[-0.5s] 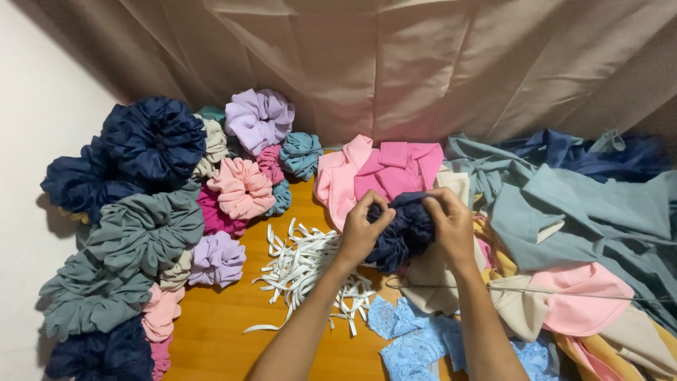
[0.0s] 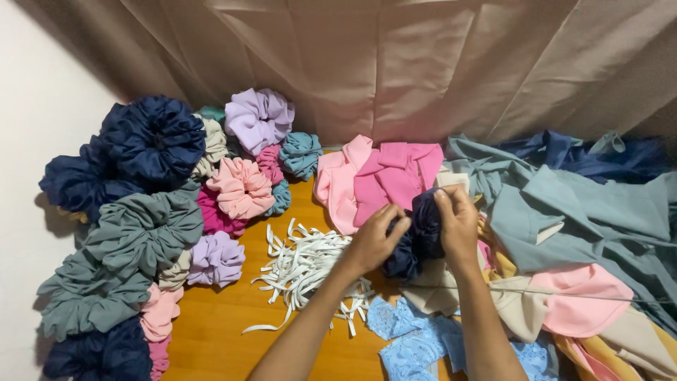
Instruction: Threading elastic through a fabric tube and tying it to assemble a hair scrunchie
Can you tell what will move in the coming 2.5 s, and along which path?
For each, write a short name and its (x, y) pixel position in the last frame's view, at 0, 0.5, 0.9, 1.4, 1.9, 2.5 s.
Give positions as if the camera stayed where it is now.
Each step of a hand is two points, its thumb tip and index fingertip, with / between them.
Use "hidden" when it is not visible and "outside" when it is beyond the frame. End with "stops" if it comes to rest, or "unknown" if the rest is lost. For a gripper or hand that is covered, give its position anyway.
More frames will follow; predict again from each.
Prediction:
navy blue fabric scrunchie: (417, 233) (424, 229) (410, 226) (402, 234) (416, 230) (410, 238)
left hand: (409, 222)/(405, 225) (396, 241)/(403, 217) (386, 223)/(399, 205) (406, 234)/(399, 213) (397, 221)/(397, 212) (396, 212)/(393, 221)
right hand: (441, 190)/(436, 193) (466, 186)/(460, 189) (462, 209)/(435, 190) (406, 224)/(401, 201) (455, 192)/(456, 193) (429, 216)/(418, 200)

